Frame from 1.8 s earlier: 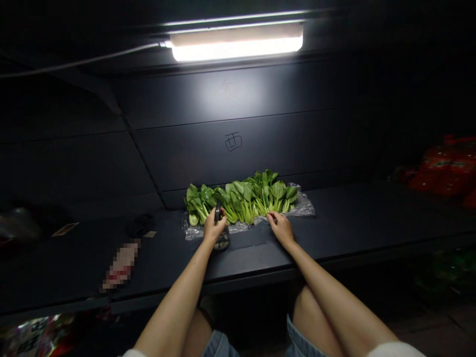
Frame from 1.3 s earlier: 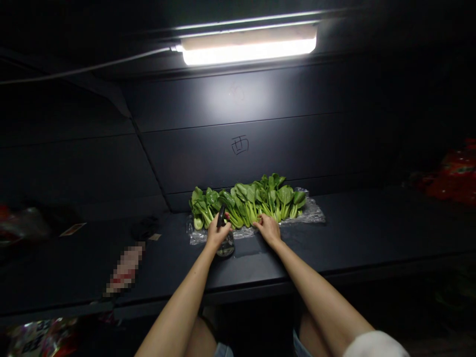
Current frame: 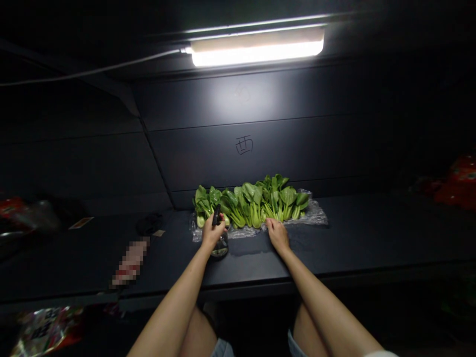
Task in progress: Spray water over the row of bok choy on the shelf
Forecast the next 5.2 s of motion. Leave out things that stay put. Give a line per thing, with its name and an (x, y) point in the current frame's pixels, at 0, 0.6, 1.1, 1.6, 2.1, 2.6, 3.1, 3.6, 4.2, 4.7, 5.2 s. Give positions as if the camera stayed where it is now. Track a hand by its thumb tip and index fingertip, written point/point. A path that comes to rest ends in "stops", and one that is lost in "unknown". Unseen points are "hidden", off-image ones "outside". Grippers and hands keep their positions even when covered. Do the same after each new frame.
clear spray bottle with black nozzle: (219, 237) (205, 241) (198, 241) (195, 240) (193, 241) (192, 245) (192, 249) (200, 249) (207, 247) (214, 244) (222, 239)
left hand: (225, 221)/(224, 217) (211, 223)/(209, 220) (203, 221)/(202, 218) (199, 222)/(197, 218) (196, 224)/(195, 219) (197, 228)/(196, 223) (200, 231)/(200, 226) (209, 231)/(209, 224) (216, 232)/(218, 225) (224, 229)/(224, 223) (230, 225)/(230, 220)

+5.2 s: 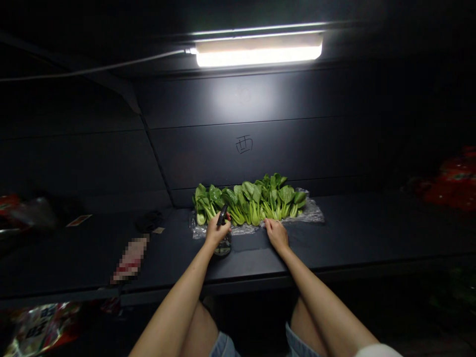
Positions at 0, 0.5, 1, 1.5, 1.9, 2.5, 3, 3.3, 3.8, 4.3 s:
clear spray bottle with black nozzle: (222, 236) (230, 234) (232, 234) (235, 233) (239, 231) (244, 229) (246, 229) (245, 231) (247, 233) (252, 232)
left hand: (230, 222)/(230, 217) (237, 221)/(237, 216) (240, 221)/(240, 216) (242, 220)/(242, 214) (245, 219)/(245, 212) (249, 217)/(249, 211) (253, 218)/(252, 213) (253, 220)/(253, 215) (255, 222)/(256, 217) (261, 222)/(262, 218)
right hand: (265, 218)/(263, 224) (267, 217)/(263, 224) (272, 217)/(266, 221) (279, 214)/(276, 219) (286, 218)/(282, 223) (290, 218)/(283, 221) (291, 218)/(284, 220) (291, 218)/(284, 220) (291, 217)/(284, 220) (295, 216)/(287, 218)

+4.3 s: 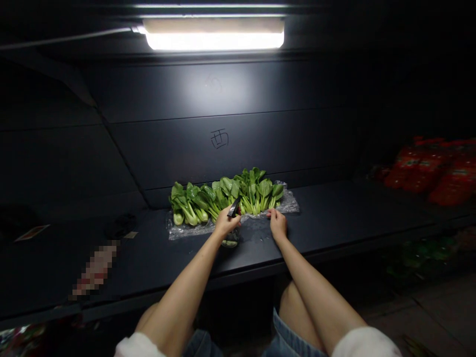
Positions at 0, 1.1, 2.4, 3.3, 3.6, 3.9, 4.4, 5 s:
clear spray bottle with black nozzle: (231, 228) (239, 225) (224, 226) (202, 231) (203, 231) (204, 231) (193, 233) (187, 234)
left hand: (239, 217)/(240, 213) (246, 213)/(246, 208) (228, 212)/(228, 207) (207, 217)/(207, 212) unknown
right hand: (273, 208)/(266, 211) (281, 209)/(275, 209) (279, 209)/(274, 211) (261, 212)/(258, 211) (247, 211)/(246, 207) (240, 214)/(240, 208) (240, 217)/(240, 209) (239, 216)/(243, 205)

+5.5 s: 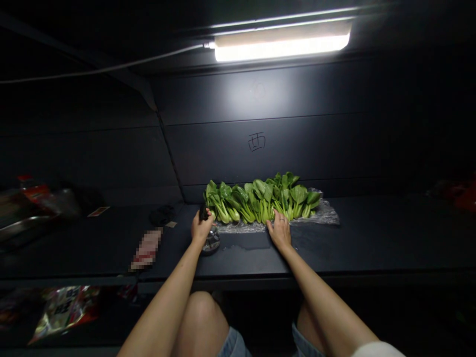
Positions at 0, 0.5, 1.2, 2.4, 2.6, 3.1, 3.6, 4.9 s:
clear spray bottle with black nozzle: (209, 233) (204, 234) (203, 239) (215, 243) (217, 243) (224, 241) (231, 238) (246, 231)
left hand: (211, 215)/(210, 210) (206, 217)/(205, 212) (208, 222)/(207, 218) (224, 228)/(224, 221) (227, 229)/(227, 222) (234, 226)/(233, 219) (239, 224)/(240, 218) (251, 219)/(250, 212)
right hand: (269, 220)/(273, 210) (270, 220)/(273, 210) (271, 220)/(274, 211) (271, 223)/(274, 214) (272, 224)/(273, 214) (271, 224)/(274, 214) (271, 224)/(274, 214) (294, 221)/(294, 212)

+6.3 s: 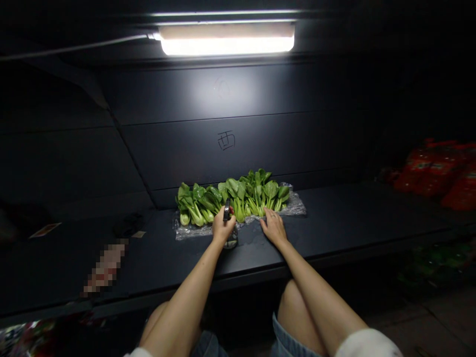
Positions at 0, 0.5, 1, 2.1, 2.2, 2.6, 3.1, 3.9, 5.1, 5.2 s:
clear spray bottle with black nozzle: (229, 229) (234, 228) (237, 227) (244, 225) (245, 224) (246, 225) (249, 226) (251, 227) (248, 226) (246, 225)
left hand: (233, 217)/(233, 211) (238, 216)/(238, 211) (241, 215)/(241, 211) (248, 213)/(248, 208) (249, 213)/(248, 208) (249, 213)/(249, 208) (254, 215)/(255, 209) (258, 215)/(259, 210) (252, 213)/(251, 208) (251, 212)/(250, 207)
right hand: (262, 219)/(263, 208) (263, 218)/(264, 208) (266, 217)/(267, 206) (280, 215)/(281, 205) (280, 215)/(280, 205) (279, 215)/(280, 205) (282, 215)/(282, 205) (286, 213)/(286, 203) stops

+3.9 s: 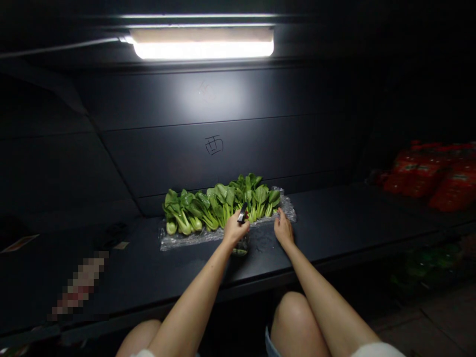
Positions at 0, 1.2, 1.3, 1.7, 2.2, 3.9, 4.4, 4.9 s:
clear spray bottle with black nozzle: (240, 235) (237, 234) (235, 233) (229, 233) (221, 235) (201, 240) (198, 241) (188, 246)
left hand: (247, 222)/(248, 217) (241, 220)/(240, 214) (240, 219)/(240, 214) (233, 220)/(233, 215) (227, 220)/(226, 215) (205, 227)/(204, 217) (204, 227)/(204, 222) (194, 229)/(193, 224)
right hand: (278, 218)/(277, 208) (277, 219)/(276, 209) (277, 219)/(276, 209) (277, 220)/(275, 209) (272, 221)/(268, 210) (236, 229)/(243, 214) stops

